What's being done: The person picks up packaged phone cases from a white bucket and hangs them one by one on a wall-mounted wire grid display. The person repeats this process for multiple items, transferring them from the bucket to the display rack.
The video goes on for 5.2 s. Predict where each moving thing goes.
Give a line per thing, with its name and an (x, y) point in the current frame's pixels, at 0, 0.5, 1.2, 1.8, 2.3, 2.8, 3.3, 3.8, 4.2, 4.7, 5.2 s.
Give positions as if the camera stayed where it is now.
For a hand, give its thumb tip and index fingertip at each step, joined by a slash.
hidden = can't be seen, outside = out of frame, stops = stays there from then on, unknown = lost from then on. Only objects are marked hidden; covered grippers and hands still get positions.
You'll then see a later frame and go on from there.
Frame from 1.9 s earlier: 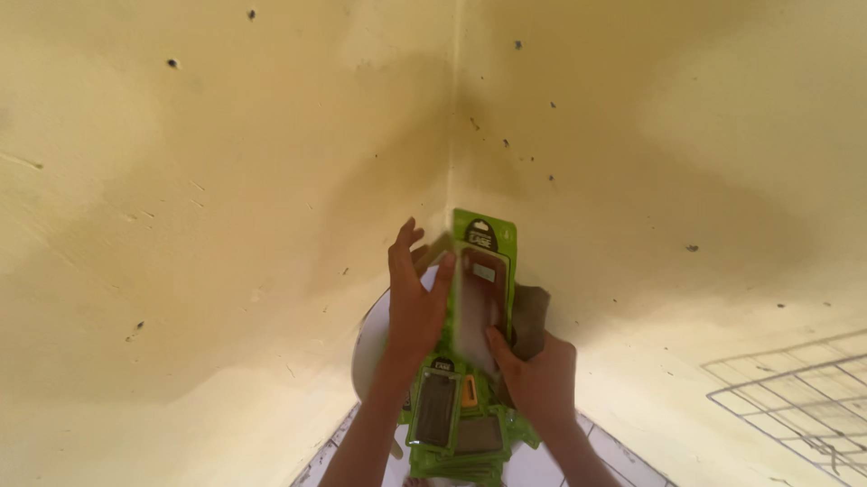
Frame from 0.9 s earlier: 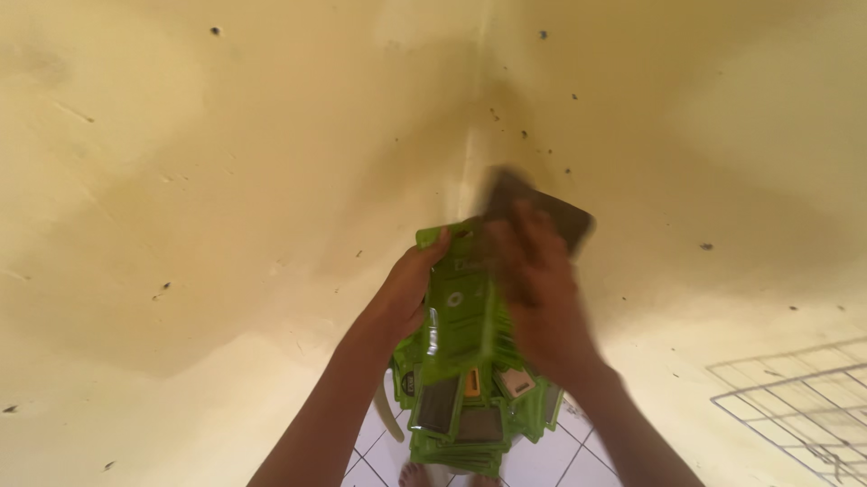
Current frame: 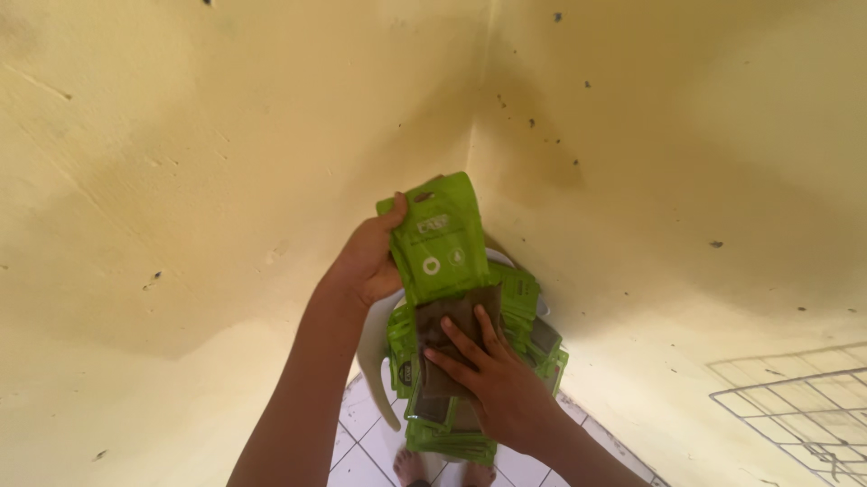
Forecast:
maroon phone case in green package: (442, 268) (346, 386) (361, 430) (535, 392) outside outside outside outside outside outside hidden
dark brown wiping cloth: (457, 338) (421, 359) (373, 344) (378, 351) stops
left hand: (398, 190)/(441, 182) (288, 329)/(313, 311) (310, 375)/(329, 361) (554, 375)/(531, 332) outside outside outside outside outside (595, 416)/(586, 398) (437, 387)/(423, 366)
right hand: (474, 394)/(430, 353) (423, 364)/(414, 339) (375, 379)/(366, 351) (551, 445)/(557, 415) outside outside outside outside outside (746, 444)/(756, 429) (480, 375)/(487, 364)

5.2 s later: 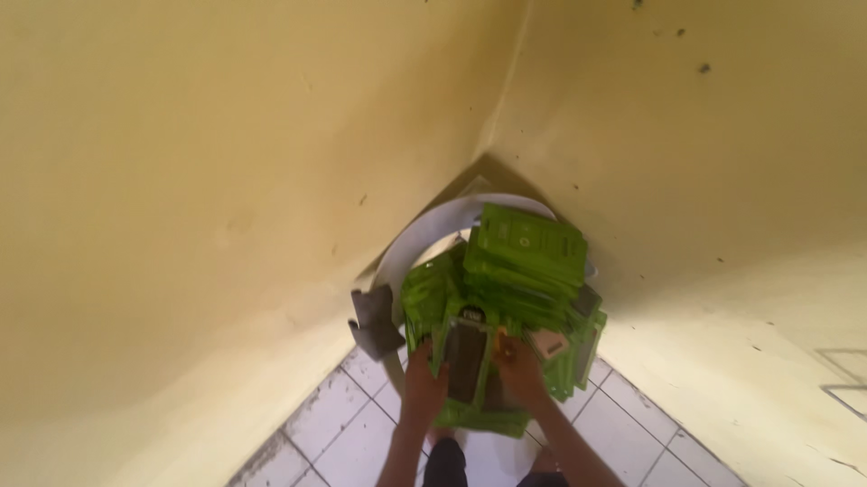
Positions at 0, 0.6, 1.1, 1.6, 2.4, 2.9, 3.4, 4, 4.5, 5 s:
dark gray phone case in green package: (466, 358) (463, 352) (352, 386) (359, 390) (447, 332) (471, 332) (448, 271) (422, 233) (487, 249) (427, 291)
dark brown wiping cloth: (375, 322) (375, 322) (381, 302) (377, 303) (559, 342) (596, 290) (441, 304) (540, 361) (555, 331) (513, 354)
left hand: (446, 360)/(430, 335) (451, 354)/(432, 341) (347, 395)/(330, 369) (352, 399)/(339, 373) (428, 301)/(433, 286) (425, 288)/(437, 275) (382, 216)/(458, 205) (326, 169)/(415, 163) (442, 224)/(394, 143) (379, 200)/(427, 192)
right hand: (495, 345)/(503, 332) (479, 360)/(492, 343) (375, 333)/(409, 293) (370, 313)/(387, 291) (615, 317)/(560, 303) (571, 328)/(577, 252) (429, 350)/(404, 266) (524, 358)/(522, 317) (524, 329)/(531, 309) (523, 380)/(529, 320)

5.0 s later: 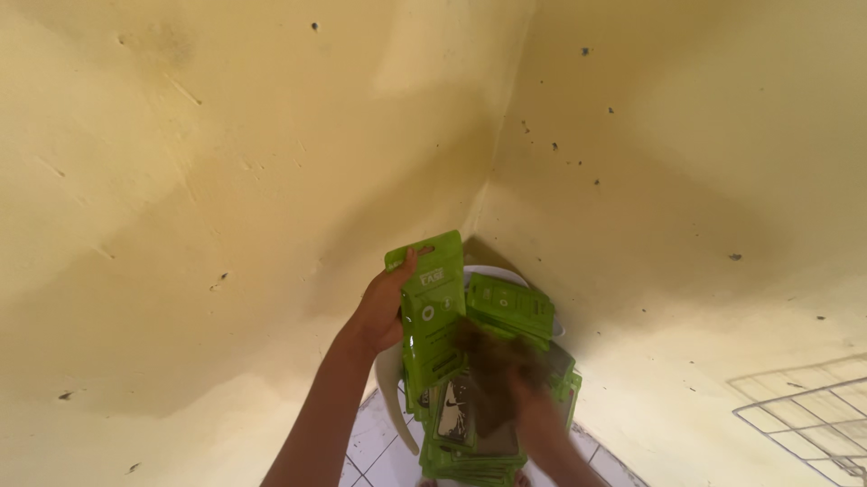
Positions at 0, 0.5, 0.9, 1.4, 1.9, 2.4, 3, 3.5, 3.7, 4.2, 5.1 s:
dark gray phone case in green package: (436, 311) (463, 331) (451, 317) (457, 297) (444, 261) (365, 432) (372, 461) (540, 404) (657, 476) outside outside
dark brown wiping cloth: (496, 368) (463, 255) (441, 303) (449, 340) (444, 406) (446, 396) (384, 357) (402, 362) stops
left hand: (408, 251)/(436, 251) (448, 257)/(486, 261) (411, 235)/(463, 230) (414, 218)/(466, 218) (370, 165)/(430, 156) (311, 377)/(350, 376) (317, 411)/(353, 410) (552, 363)/(549, 348) (677, 448)/(700, 423) outside outside
right hand: (505, 396)/(507, 349) (463, 289)/(462, 225) (444, 345)/(425, 289) (442, 407)/(435, 348) (463, 437)/(442, 391) (443, 395)/(449, 397) (388, 397)/(379, 361) (569, 443)/(571, 398) outside outside outside

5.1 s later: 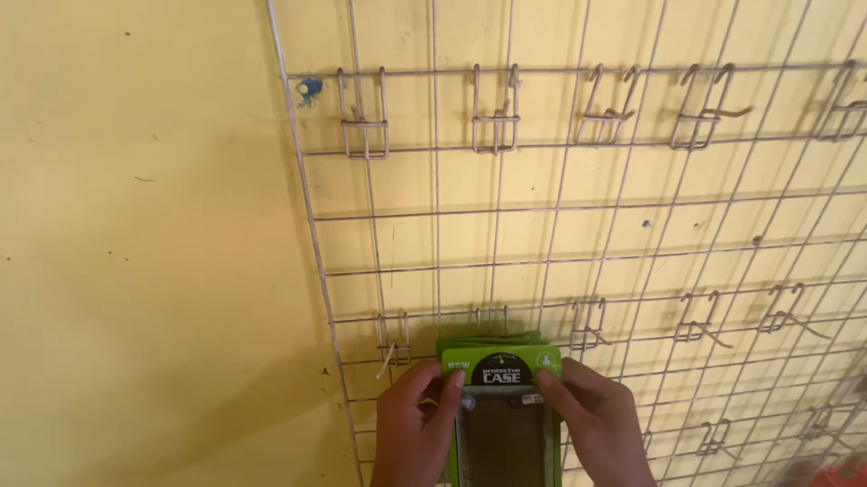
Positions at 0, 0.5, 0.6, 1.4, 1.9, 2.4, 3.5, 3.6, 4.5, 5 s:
dark gray phone case in green package: (503, 426) (507, 418) (507, 414) (528, 427) hidden hidden hidden hidden hidden hidden
left hand: (459, 376)/(457, 385) (467, 364)/(449, 389) (461, 380)/(439, 406) outside outside outside outside outside outside outside
right hand: (545, 379)/(534, 371) (540, 368)/(547, 388) (544, 382)/(546, 388) outside outside outside outside outside outside outside

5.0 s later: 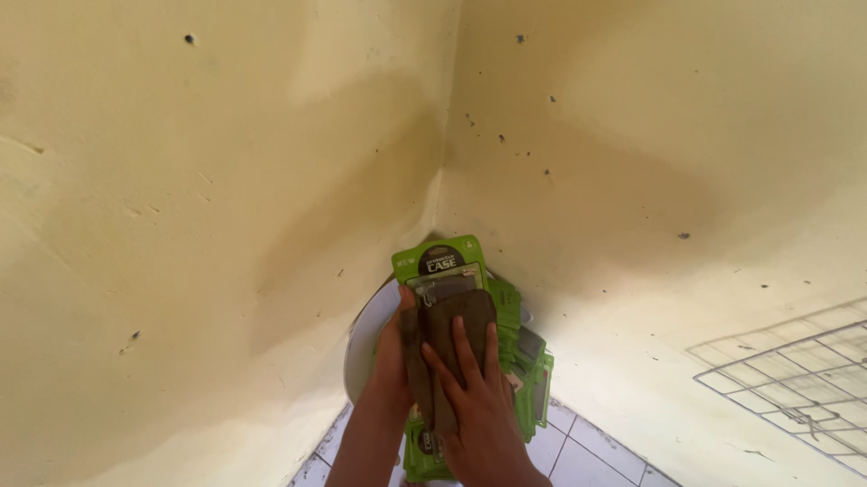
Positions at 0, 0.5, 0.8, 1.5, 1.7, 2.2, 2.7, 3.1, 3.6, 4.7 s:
black and white Nike phone case in green package: (448, 325) (423, 287) (443, 316) (435, 305) (425, 333) (444, 341) (432, 312) (410, 306) (359, 420) (397, 423)
dark brown wiping cloth: (451, 345) (477, 366) (524, 374) (473, 365) (504, 426) (430, 277) (429, 338) (417, 379) (414, 382) (363, 364)
left hand: (401, 288)/(451, 282) (379, 255)/(426, 248) (393, 274)/(442, 273) (404, 255)/(437, 263) (392, 273)/(430, 271) (414, 257)/(456, 255) (378, 241)/(428, 247) (347, 237)/(400, 237) (293, 355)/(337, 356) (346, 372)/(384, 372)
right hand: (448, 416)/(427, 343) (493, 413)/(475, 360) (529, 348)/(502, 346) (482, 390)/(477, 368) (536, 366)/(519, 369) (426, 335)/(417, 267) (440, 409)/(418, 350) (437, 447)/(405, 391) (414, 387)/(415, 368) (438, 366)/(431, 361)

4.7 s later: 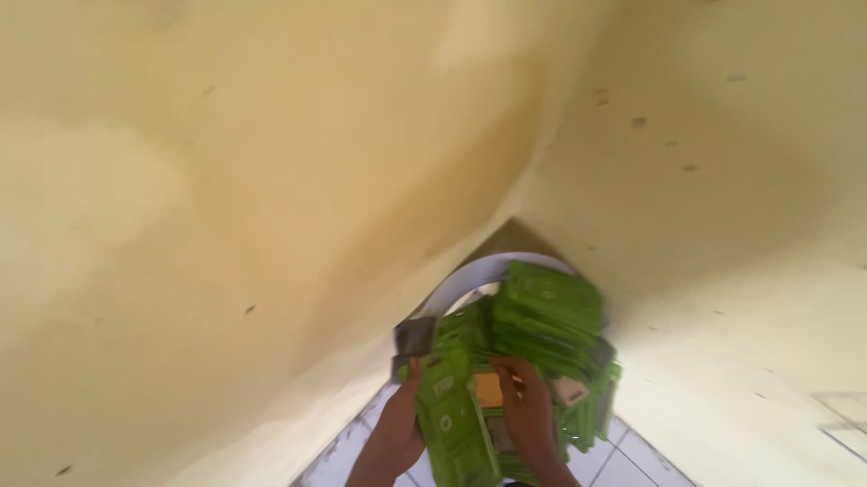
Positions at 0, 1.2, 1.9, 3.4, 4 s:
black and white Nike phone case in green package: (452, 422) outside outside outside hidden
left hand: (410, 365)/(447, 369) outside unknown
right hand: (504, 371)/(496, 363) outside unknown

